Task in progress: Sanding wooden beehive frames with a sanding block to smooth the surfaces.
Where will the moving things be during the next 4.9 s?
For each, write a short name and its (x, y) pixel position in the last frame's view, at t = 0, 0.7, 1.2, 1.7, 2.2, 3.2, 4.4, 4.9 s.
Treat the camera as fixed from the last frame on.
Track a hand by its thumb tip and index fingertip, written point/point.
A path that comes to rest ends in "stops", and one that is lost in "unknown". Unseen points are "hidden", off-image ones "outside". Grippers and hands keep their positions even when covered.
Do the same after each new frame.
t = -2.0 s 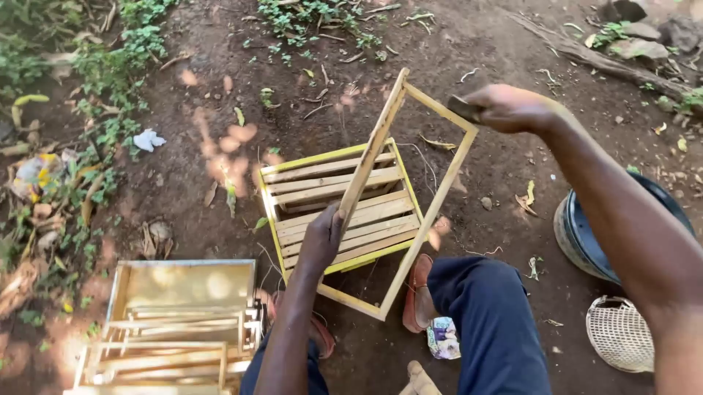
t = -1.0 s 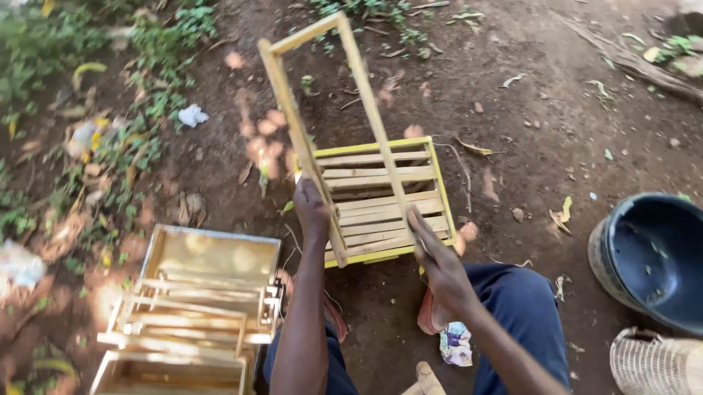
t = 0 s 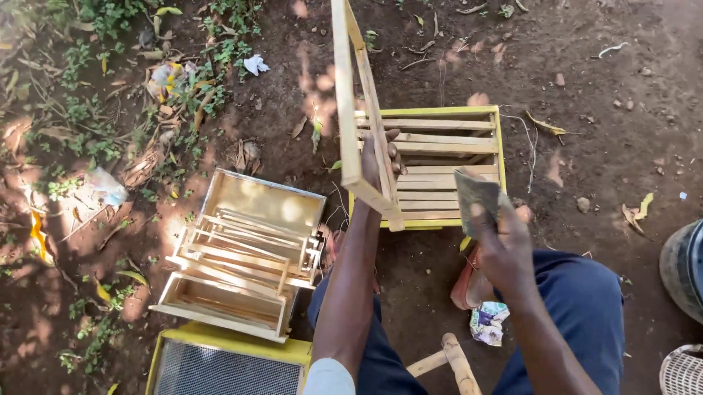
wooden beehive frame: (362, 110) (392, 131) (411, 140) (433, 140) (425, 143) (430, 116) (356, 122) (376, 127)
dark green sanding block: (477, 201) (446, 139) (504, 92) (534, 110) (535, 73) (363, 224) (412, 242) (416, 197)
left hand: (367, 137)/(398, 130) (420, 156)/(446, 161) (432, 175)/(453, 185) (445, 181)/(475, 173) (443, 181)/(465, 205) (426, 166)/(442, 176) (385, 135)/(408, 159) (399, 140)/(422, 173)
right hand: (470, 209)/(474, 185) (459, 139)/(443, 118) (519, 110)/(496, 83) (548, 122)/(540, 88) (541, 90)/(525, 65) (376, 248)/(354, 226) (423, 246)/(406, 222) (423, 211)/(414, 185)

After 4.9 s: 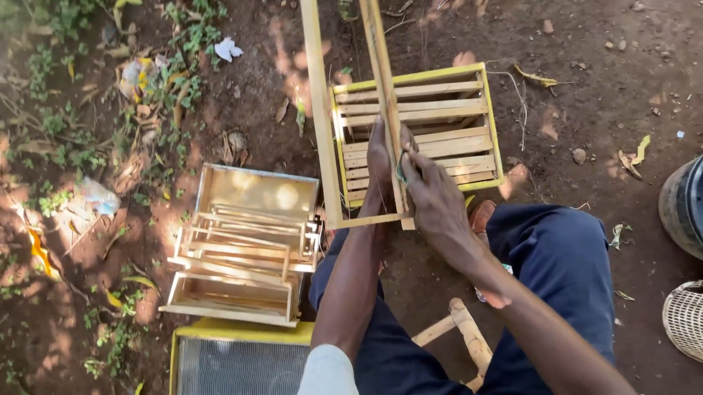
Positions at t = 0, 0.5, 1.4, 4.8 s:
wooden beehive frame: (354, 104) (352, 114) (367, 113) (287, 385)
dark green sanding block: (403, 172) (404, 176) (395, 130) hidden
left hand: (379, 115)/(407, 147) (377, 118)/(414, 135) (383, 117)/(388, 105) (325, 364)/(316, 356)
right hand: (412, 185)/(400, 160) (419, 185)/(399, 164) (405, 147)/(394, 131) unknown

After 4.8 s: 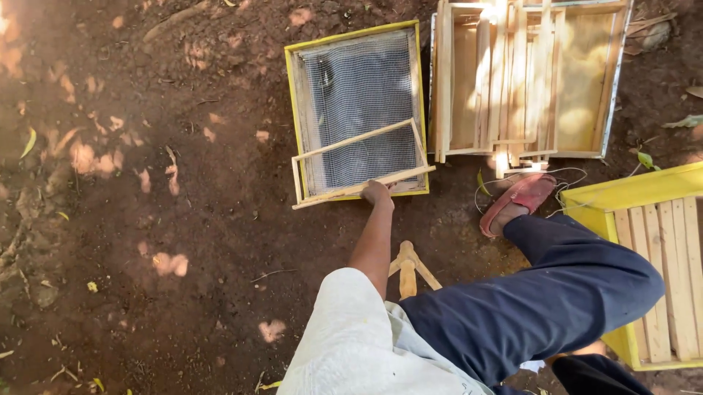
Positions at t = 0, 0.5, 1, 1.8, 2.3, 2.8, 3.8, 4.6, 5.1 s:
wooden beehive frame: (360, 162) (371, 161) (397, 154) stops
left hand: (387, 197)/(386, 183) (382, 207)/(391, 187) (377, 180)/(375, 179) (692, 225)/(683, 229) (698, 222)/(701, 230) outside outside outside outside

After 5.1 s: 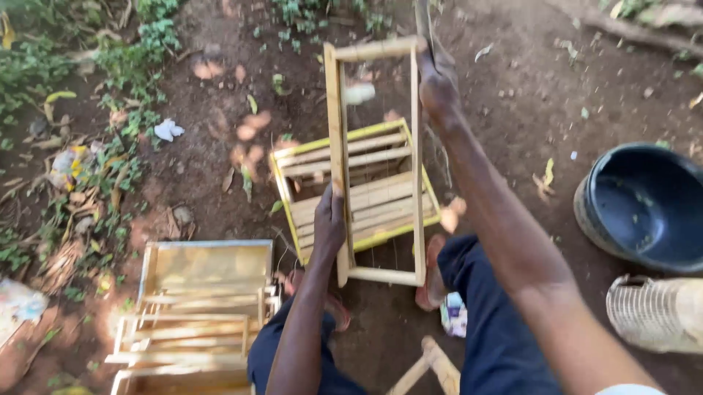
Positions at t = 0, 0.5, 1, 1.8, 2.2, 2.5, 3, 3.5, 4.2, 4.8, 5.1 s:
wooden beehive frame with a bit of comb: (378, 162) (310, 146) (307, 155) (282, 161) (294, 160) (292, 159) (315, 165) (316, 158) (318, 172) (383, 194) (396, 201)
dark green sanding block: (423, 27) (415, 246) (350, 212) (361, 257) (339, 242) (343, 253) (354, 228) (377, 173) (357, 158) (418, 37) (443, 58)
left hand: (336, 191)/(336, 175) (290, 179)/(299, 173) (291, 183)/(303, 180) (290, 172)/(311, 159) (305, 174)/(324, 177) (305, 183)/(328, 183) (322, 191)/(345, 193) (332, 192)/(359, 206) (350, 199)/(368, 226) (371, 219)/(387, 246) (374, 213)/(388, 240)
right hand: (410, 48)/(409, 41) (400, 242)/(392, 213) (355, 239)/(348, 211) (367, 264)/(355, 250) (343, 251)/(337, 229) (344, 258)/(340, 239) (347, 230)/(359, 244) (370, 185)/(366, 155) (365, 171)/(365, 137) (451, 43)/(437, 48) (476, 58)/(459, 60)

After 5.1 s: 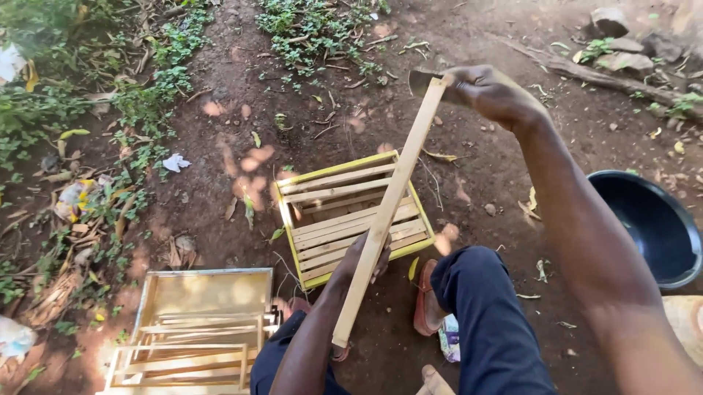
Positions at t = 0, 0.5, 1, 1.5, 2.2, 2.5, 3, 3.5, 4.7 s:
wooden beehive frame with a bit of comb: (390, 208) (366, 180) (335, 177) (323, 167) (285, 174) (301, 169) (299, 176) (334, 181) (359, 168)
dark green sanding block: (424, 83) (374, 125) (389, 239) (356, 272) (389, 306) (348, 235) (392, 272) (370, 245) (388, 118)
left hand: (371, 221)/(384, 247) (345, 202)/(362, 224) (313, 200)/(333, 210) (304, 198)/(319, 201) (276, 201)/(292, 201) (291, 190)/(300, 197) (294, 195)/(300, 202) (318, 195)/(328, 205) (338, 191)/(341, 188)
right hand: (451, 82)/(437, 85) (394, 150)/(373, 127) (407, 264)/(387, 243) (373, 283)/(358, 272) (400, 316)/(386, 299) (369, 249)/(347, 241) (391, 266)/(390, 253) (367, 231)/(386, 227) (384, 100)/(389, 102)

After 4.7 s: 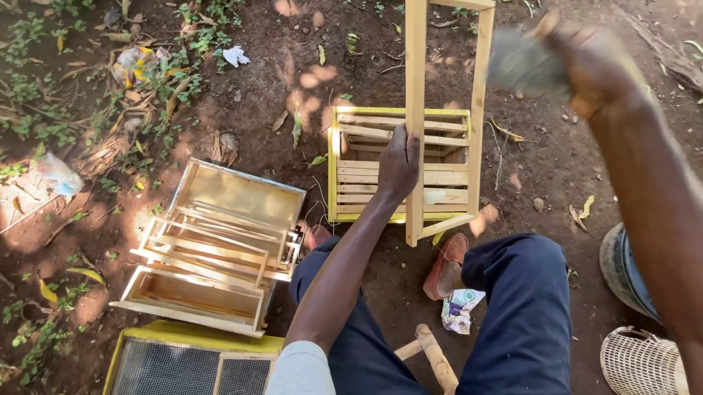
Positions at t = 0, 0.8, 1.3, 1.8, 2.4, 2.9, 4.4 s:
wooden beehive frame with a bit of comb: (446, 115) (437, 149) (442, 151) (470, 163) (436, 127) (399, 115) (141, 348)
dark green sanding block: (525, 61) (438, 79) (469, 72) (542, 16) (545, 90) (463, 205) hidden
left hand: (417, 133)/(417, 132) (423, 158)/(418, 148) (433, 163)/(428, 154) (434, 169)/(434, 160) (391, 137)/(403, 138) (358, 128)/(362, 124) outside/(99, 386)
right hand: (532, 37)/(535, 42) (444, 86)/(445, 83) (490, 78)/(466, 69) (559, 38)/(532, 13) (553, 103)/(534, 82) (488, 227)/(462, 205) unknown

